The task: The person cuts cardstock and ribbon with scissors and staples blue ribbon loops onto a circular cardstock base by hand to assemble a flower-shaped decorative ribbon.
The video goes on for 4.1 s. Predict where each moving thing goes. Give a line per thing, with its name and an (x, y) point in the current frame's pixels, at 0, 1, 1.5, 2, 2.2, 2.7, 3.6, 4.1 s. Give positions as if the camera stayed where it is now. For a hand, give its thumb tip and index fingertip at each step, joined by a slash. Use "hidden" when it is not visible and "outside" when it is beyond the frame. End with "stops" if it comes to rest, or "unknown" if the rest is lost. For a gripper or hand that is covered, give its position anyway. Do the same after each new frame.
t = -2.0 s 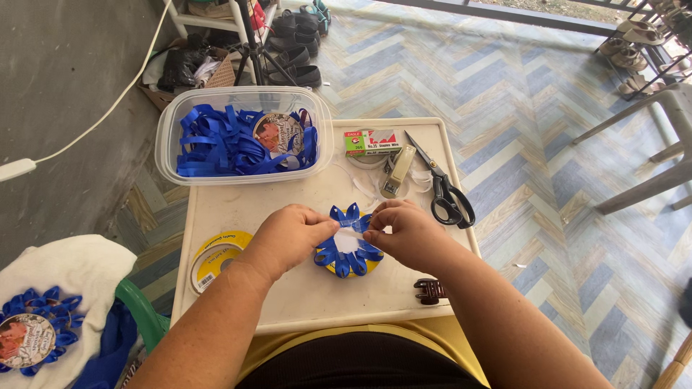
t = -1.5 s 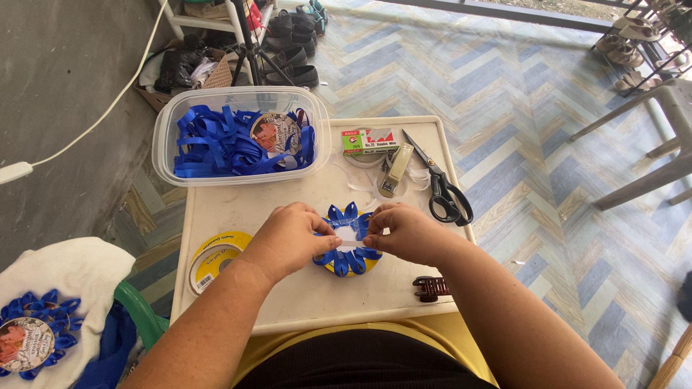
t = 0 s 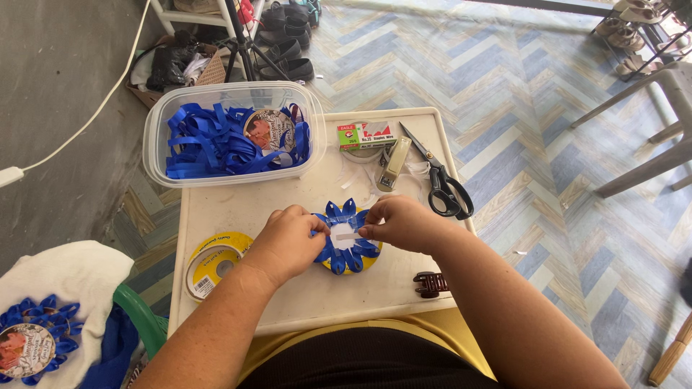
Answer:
white strip of double-sided tape: (345, 237) (346, 248) (349, 245) (348, 248) (344, 248) (346, 250) (337, 253) (344, 244)
left hand: (322, 237)/(326, 233) (332, 249)/(328, 245) (335, 247)/(330, 242) (336, 251)/(323, 238) (329, 252)/(317, 234) (330, 232)/(314, 197) (333, 246)/(318, 203) (330, 246)/(294, 182)
right hand: (361, 234)/(368, 230) (359, 247)/(373, 242) (360, 245)/(372, 240) (360, 252)/(378, 228) (358, 252)/(375, 223) (363, 252)/(367, 228) (348, 252)/(352, 245) (359, 229)/(376, 184)

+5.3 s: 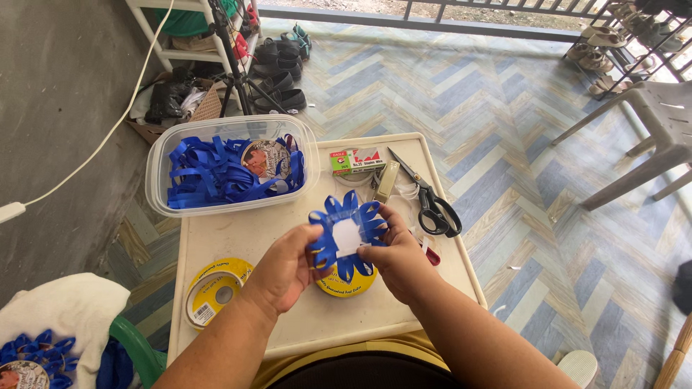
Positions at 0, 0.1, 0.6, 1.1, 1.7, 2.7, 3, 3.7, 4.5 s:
blue ribbon flower on white cardstock: (346, 236) (349, 229) (344, 213) (350, 211) (349, 212) (350, 216) (350, 217) (337, 198) (367, 279)
white strip of double-sided tape: (348, 252) (350, 245) (347, 230) (355, 226) (352, 228) (350, 230) (351, 230) (349, 212) (362, 258)
left hand: (314, 229)/(327, 230) (329, 250)/(335, 249) (333, 243)/(341, 246) (347, 249)/(352, 251) (349, 253)/(352, 257) (347, 259)/(348, 255) (344, 260)/(347, 258) (328, 236)/(330, 231) (353, 265)/(359, 263)
right hand: (359, 252)/(370, 204) (363, 246)/(374, 204) (361, 237)/(363, 229) (351, 242)/(353, 237) (351, 243)/(352, 239) (349, 245)/(350, 245) (348, 245)/(349, 246) (383, 217)/(384, 196) (375, 253)/(350, 221)

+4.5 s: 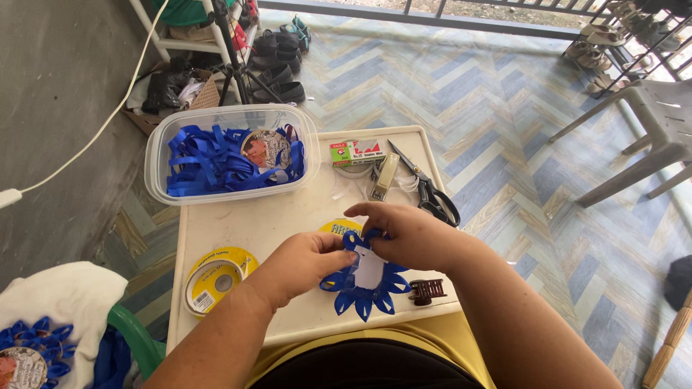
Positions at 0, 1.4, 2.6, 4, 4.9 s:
blue ribbon flower on white cardstock: (367, 271) (349, 245) stops
left hand: (352, 257)/(358, 257) (338, 239)/(343, 242) (334, 237)/(340, 239) stops
right hand: (375, 246)/(350, 214) (344, 235)/(350, 236) (342, 233)/(344, 234) (342, 233)/(343, 232) (337, 236)/(344, 235)

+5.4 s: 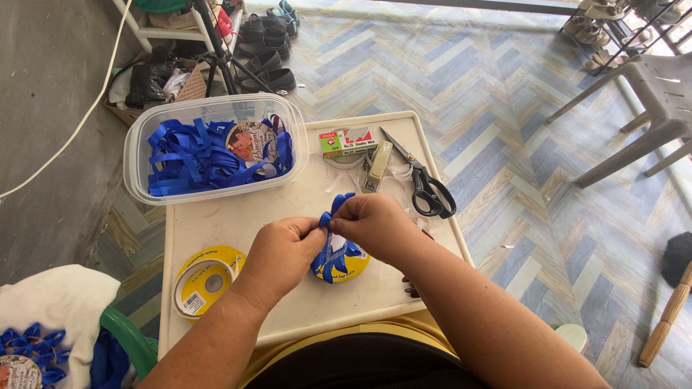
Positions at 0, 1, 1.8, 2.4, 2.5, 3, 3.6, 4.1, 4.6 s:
blue ribbon flower on white cardstock: (337, 239) (338, 231) (341, 231) (339, 226) stops

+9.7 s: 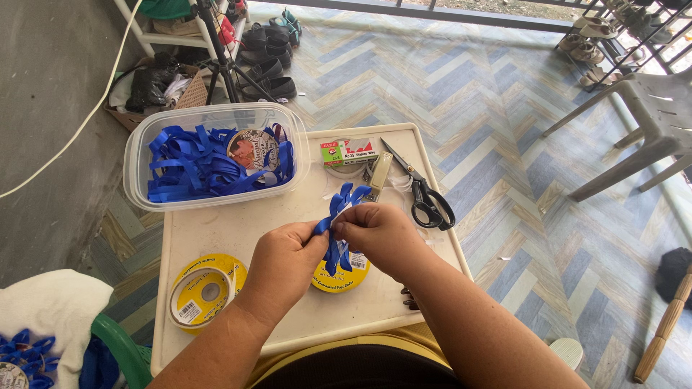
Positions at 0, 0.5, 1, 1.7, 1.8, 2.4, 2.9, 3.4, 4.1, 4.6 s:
blue ribbon flower on white cardstock: (342, 227) (342, 227) (343, 226) (342, 225) (341, 225) (339, 228) (339, 228) (342, 228) (335, 246) (335, 246)
white strip of double-sided tape: (342, 213) (341, 211) (342, 211) (341, 213) (339, 213) (340, 213) (340, 214) (338, 224) (395, 242) hidden
left hand: (327, 234)/(331, 232) (329, 238)/(330, 231) (328, 238)/(331, 233) (327, 235)/(331, 232) (327, 234)/(331, 232) (325, 240)/(328, 233) (325, 240)/(328, 232) (318, 232)/(325, 231) (299, 238)/(296, 219) (220, 166)/(211, 166)
right hand: (338, 229)/(333, 229) (334, 230)/(334, 231) (335, 231)/(335, 231) (336, 230)/(334, 229) (337, 230)/(334, 228) (335, 233)/(334, 232) (332, 234)/(331, 233) (341, 232)/(339, 228) (406, 252)/(402, 249) (393, 254)/(403, 247)

